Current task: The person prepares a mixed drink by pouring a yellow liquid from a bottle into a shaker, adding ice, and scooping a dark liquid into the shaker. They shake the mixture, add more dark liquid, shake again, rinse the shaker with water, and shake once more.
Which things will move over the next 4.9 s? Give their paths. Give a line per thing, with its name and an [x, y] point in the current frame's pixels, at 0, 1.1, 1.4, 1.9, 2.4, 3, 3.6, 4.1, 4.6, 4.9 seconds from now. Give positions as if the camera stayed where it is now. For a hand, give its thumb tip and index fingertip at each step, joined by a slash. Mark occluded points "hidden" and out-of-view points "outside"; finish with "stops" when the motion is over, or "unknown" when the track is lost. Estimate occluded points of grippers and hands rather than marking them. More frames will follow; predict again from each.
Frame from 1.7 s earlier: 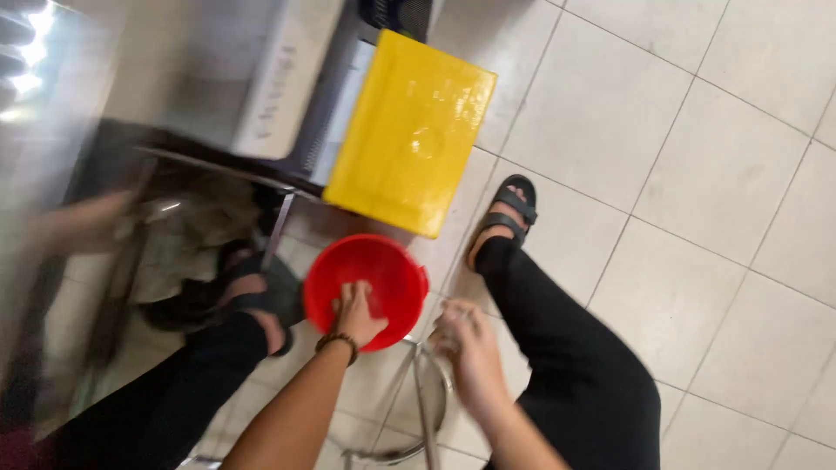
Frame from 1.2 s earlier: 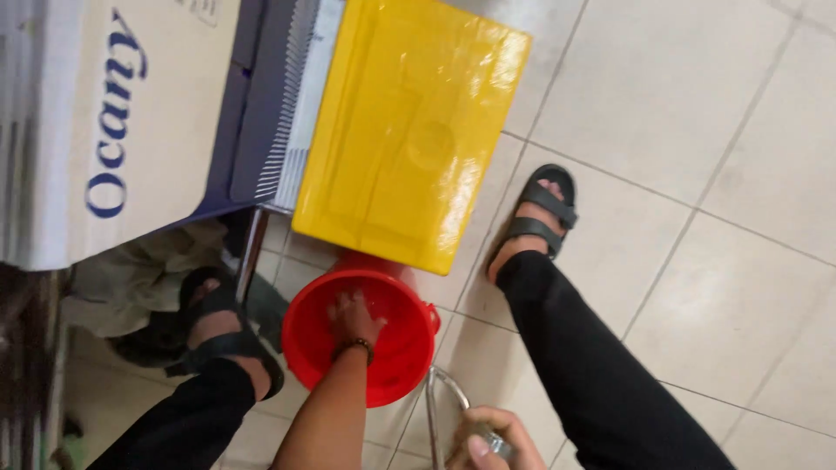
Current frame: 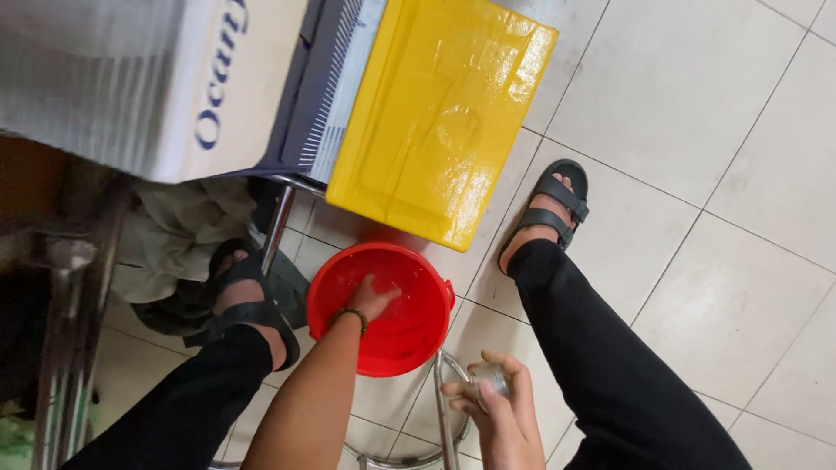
clear domed shaker strainer lid: [376, 290] [326, 332] [273, 360] outside hidden hidden hidden hidden hidden hidden
small clear shaker cap: [486, 383] [391, 313] [370, 298] [315, 361] [327, 355] [331, 356] hidden hidden hidden hidden
left hand: [399, 290]/[378, 276] [291, 326]/[329, 317] [269, 374]/[287, 330] outside unknown
right hand: [487, 378]/[484, 356] [385, 294]/[394, 286] [351, 292]/[364, 298] [299, 377]/[315, 337] [322, 328]/[320, 326] [324, 350]/[329, 330] unknown

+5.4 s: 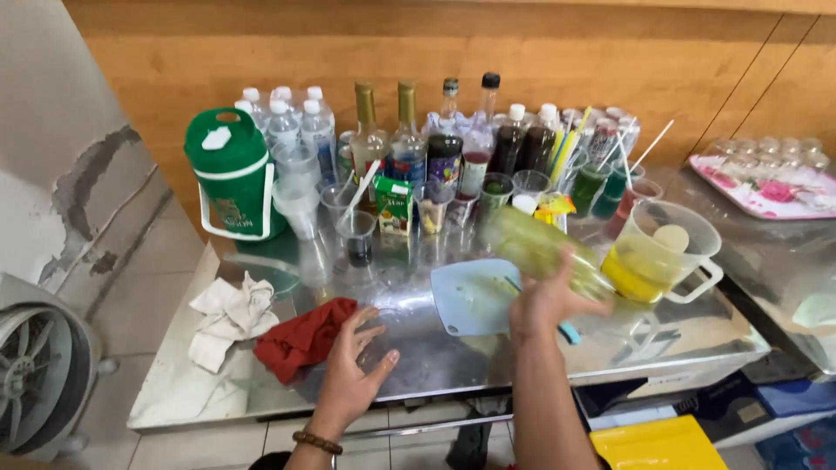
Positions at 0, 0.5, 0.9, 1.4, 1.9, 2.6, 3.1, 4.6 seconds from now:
clear plastic shaker cup: [522, 240] [522, 250] [459, 304] [444, 306] [472, 285] [484, 271] [451, 301] [448, 282]
clear domed shaker strainer lid: [580, 274] [573, 283] [514, 277] [500, 276] [523, 279] [540, 269] [505, 275] [513, 259]
small clear shaker cap: [604, 289] [590, 299] [535, 272] [524, 268] [548, 281] [566, 269] [528, 270] [537, 252]
left hand: [396, 354]/[374, 309] [398, 351]/[376, 309] [395, 352]/[376, 312] [396, 352]/[384, 322] [391, 349]/[382, 326] stops
right hand: [547, 244]/[589, 272] [543, 257]/[586, 283] [509, 271]/[545, 267] [498, 266]/[547, 267] [517, 273]/[556, 281] [528, 260]/[567, 268] [495, 269]/[535, 261] [478, 268]/[540, 240]

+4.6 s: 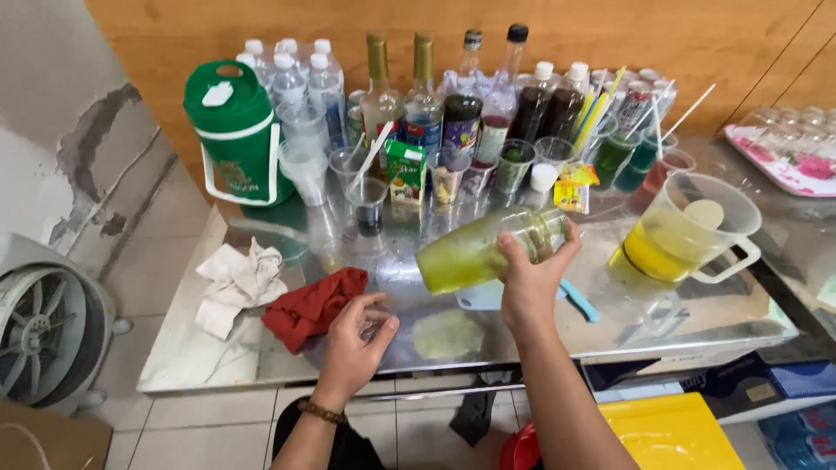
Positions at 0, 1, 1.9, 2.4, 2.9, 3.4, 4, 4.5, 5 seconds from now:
clear plastic shaker cup: [464, 257] [412, 299] [411, 276] [411, 285] [425, 295] [449, 287] [456, 303] [433, 283] [406, 272]
clear domed shaker strainer lid: [530, 234] [470, 274] [477, 280] [479, 286] [486, 292] [518, 299] [514, 301] [491, 258] [405, 238]
small clear shaker cap: [558, 227] [496, 266] [508, 284] [510, 287] [513, 292] [549, 308] [541, 304] [518, 252] hidden
left hand: [395, 323]/[390, 302] [409, 340]/[380, 287] [389, 280]/[376, 266] [417, 313]/[370, 289] [449, 329]/[380, 297] [462, 322]/[404, 278] [467, 354]/[413, 302] [436, 328]/[388, 298] [444, 288]/[391, 244]
right hand: [492, 243]/[561, 214] [466, 262]/[499, 257] [503, 276]/[504, 262] [492, 295]/[516, 280] [497, 297]/[514, 279] [529, 305]/[545, 292] [530, 301]/[534, 293] [489, 252]/[509, 228] [382, 242]/[391, 209]

